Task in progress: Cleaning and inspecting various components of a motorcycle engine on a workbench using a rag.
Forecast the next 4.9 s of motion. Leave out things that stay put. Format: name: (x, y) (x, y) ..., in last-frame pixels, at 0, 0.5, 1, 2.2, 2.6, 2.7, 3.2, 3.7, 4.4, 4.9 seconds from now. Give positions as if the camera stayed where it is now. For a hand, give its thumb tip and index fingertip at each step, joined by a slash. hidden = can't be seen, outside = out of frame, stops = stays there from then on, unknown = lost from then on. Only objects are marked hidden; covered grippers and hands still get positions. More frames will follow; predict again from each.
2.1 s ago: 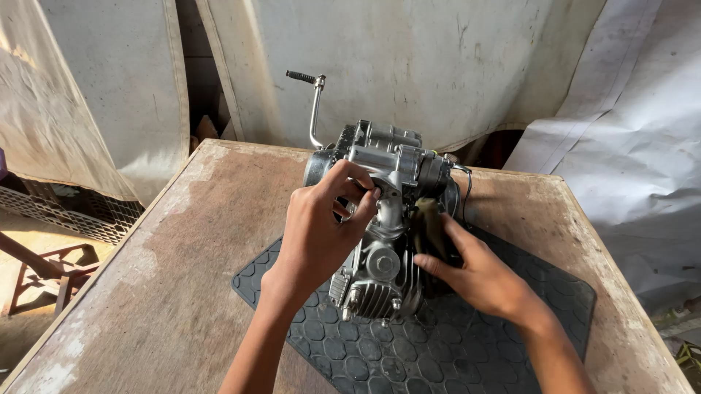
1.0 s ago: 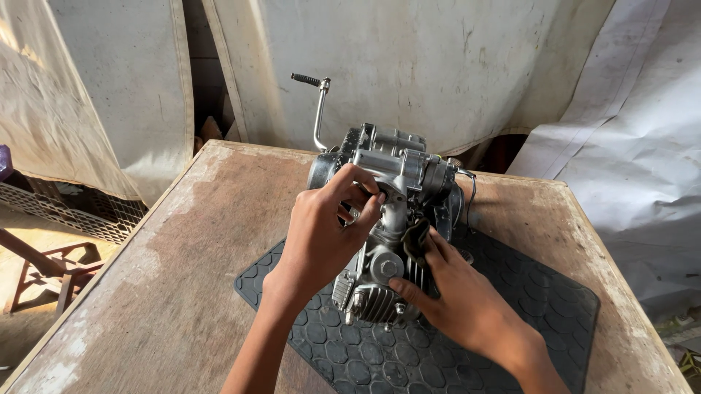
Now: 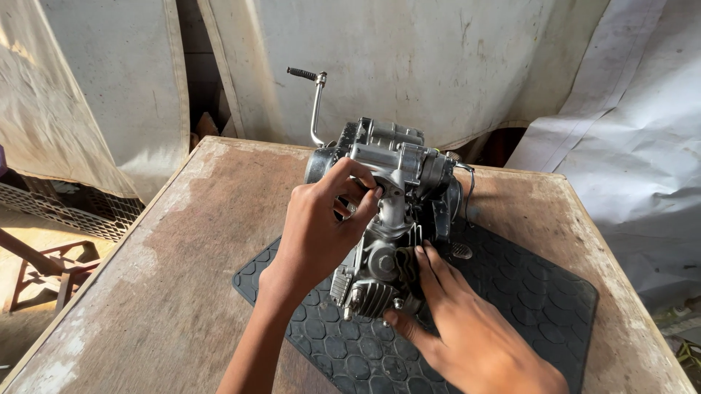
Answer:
dark olive rag: (410, 269) (419, 245) (423, 227) (422, 233) (412, 259) (417, 242) (417, 241) (418, 249) (418, 242) (419, 227)
left hand: (375, 200)/(370, 189) (374, 200)/(369, 191) (376, 200)/(372, 186) (367, 201)/(345, 203) (368, 197)/(349, 203) (368, 194)/(348, 199) (371, 184)/(351, 190) (365, 236)/(349, 175) (364, 229)/(376, 212) (370, 225)/(369, 206)
right hand: (390, 318)/(421, 251) (396, 298)/(420, 226) (404, 257)/(428, 218) (399, 273)/(429, 221) (388, 301)/(424, 245) (395, 281)/(428, 233) (390, 287)/(429, 228) (394, 301)/(432, 232) (399, 285)/(428, 225) (406, 261)/(424, 214)

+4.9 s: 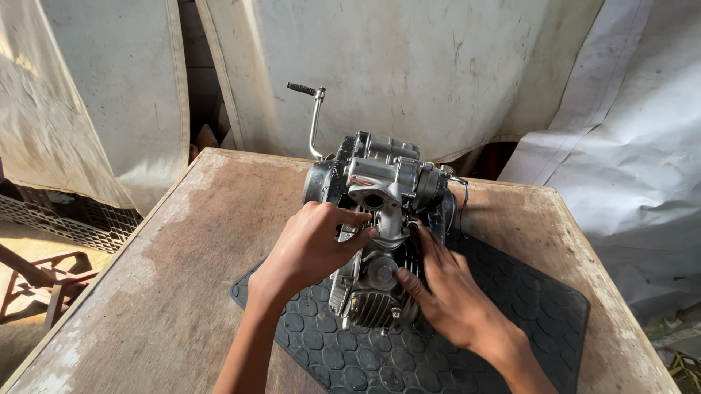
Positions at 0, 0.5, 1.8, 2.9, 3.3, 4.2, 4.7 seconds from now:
dark olive rag: (414, 239) (413, 240) hidden hidden (412, 276) (419, 270) (413, 268)
right hand: (402, 272)/(419, 225) (396, 278)/(417, 223) (398, 338)/(422, 237) (402, 349)/(418, 237) (406, 369)/(418, 258) (410, 381)/(420, 276) (399, 357)/(418, 256)

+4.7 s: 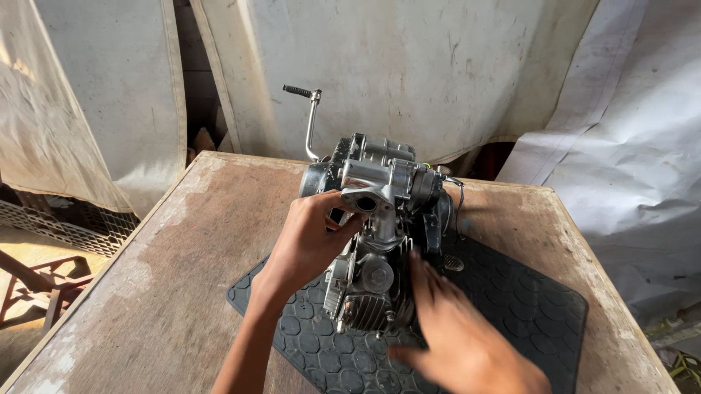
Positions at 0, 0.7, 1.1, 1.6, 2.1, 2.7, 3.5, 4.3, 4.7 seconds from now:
left hand: (358, 224)/(362, 215) (346, 218)/(356, 192) (362, 218)/(355, 193) (384, 237)/(358, 238) (383, 238)/(365, 228) (384, 237)/(364, 232) (386, 238)/(367, 225) (385, 239)/(361, 237) (387, 240)/(357, 242)
right hand: (395, 357)/(413, 256) (387, 370)/(417, 278) (386, 342)/(409, 250) (380, 342)/(412, 247) (382, 336)/(414, 242) (383, 336)/(415, 240) (387, 379)/(411, 282) (397, 352)/(417, 260) (398, 366)/(416, 278)

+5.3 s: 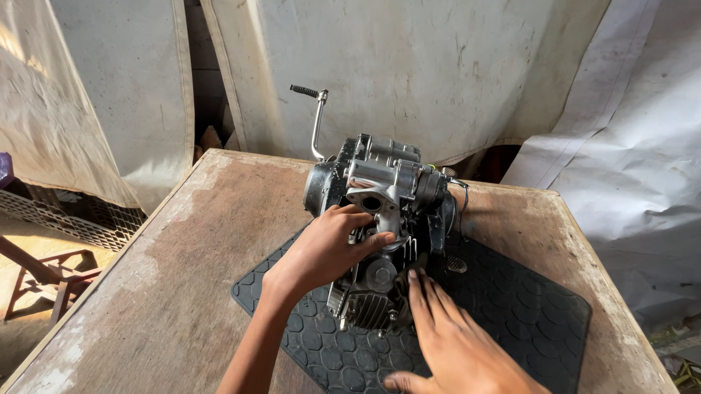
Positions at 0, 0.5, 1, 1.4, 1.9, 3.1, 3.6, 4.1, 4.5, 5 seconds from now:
left hand: (392, 240)/(366, 238) (391, 240)/(360, 244) (390, 237)/(367, 235) (390, 237)/(370, 227) (390, 238)/(367, 232) (391, 238)/(371, 222) (388, 238)/(368, 232) (367, 247)/(366, 217) (360, 228)/(362, 219) (363, 224)/(366, 214)
right hand: (387, 378)/(416, 282) (406, 366)/(419, 269) (414, 336)/(414, 240) (410, 345)/(417, 250) (408, 374)/(414, 269) (409, 356)/(417, 260) (406, 373)/(413, 275) (396, 381)/(416, 280) (401, 332)/(416, 242) (378, 300)/(413, 241)

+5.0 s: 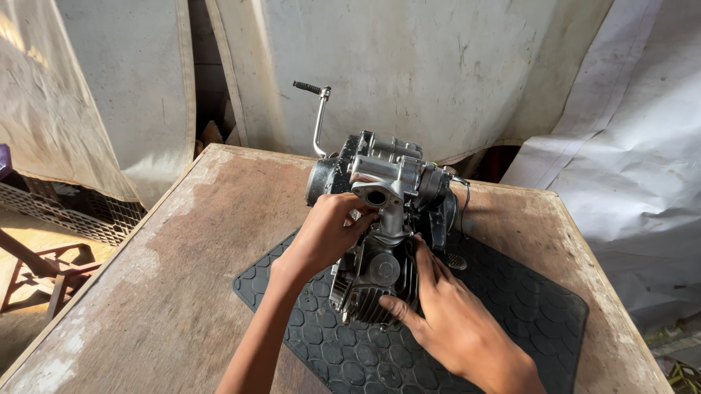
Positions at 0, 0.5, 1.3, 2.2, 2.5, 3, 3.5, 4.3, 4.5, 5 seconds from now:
right hand: (384, 297)/(420, 240) (384, 288)/(424, 233) (392, 338)/(423, 271) (387, 312)/(422, 230) (388, 360)/(422, 278) (385, 355)/(425, 266) (390, 332)/(425, 256) (390, 335)/(422, 265) (390, 323)/(424, 238) (379, 321)/(422, 232)

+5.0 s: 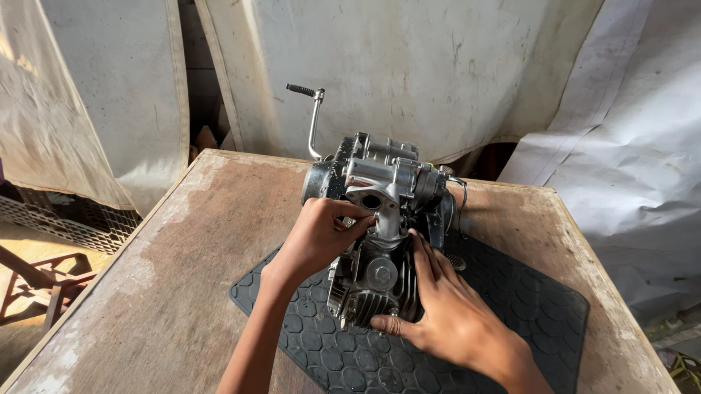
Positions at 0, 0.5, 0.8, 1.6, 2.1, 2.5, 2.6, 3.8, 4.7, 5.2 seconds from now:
left hand: (366, 223)/(371, 215) (370, 225)/(372, 219) (368, 225)/(373, 217) (371, 226)/(372, 221) (377, 227)/(371, 228) (376, 227)/(371, 228) (375, 226)/(371, 226) (367, 242)/(378, 223) (371, 236)/(373, 226) (373, 237)/(373, 226)
right hand: (376, 323)/(418, 233) (377, 326)/(422, 253) (388, 353)/(423, 272) (386, 314)/(421, 254) (383, 321)/(418, 241) (385, 346)/(419, 256) (383, 334)/(420, 250) (382, 327)/(412, 251) (389, 374)/(426, 263) (400, 352)/(431, 248)

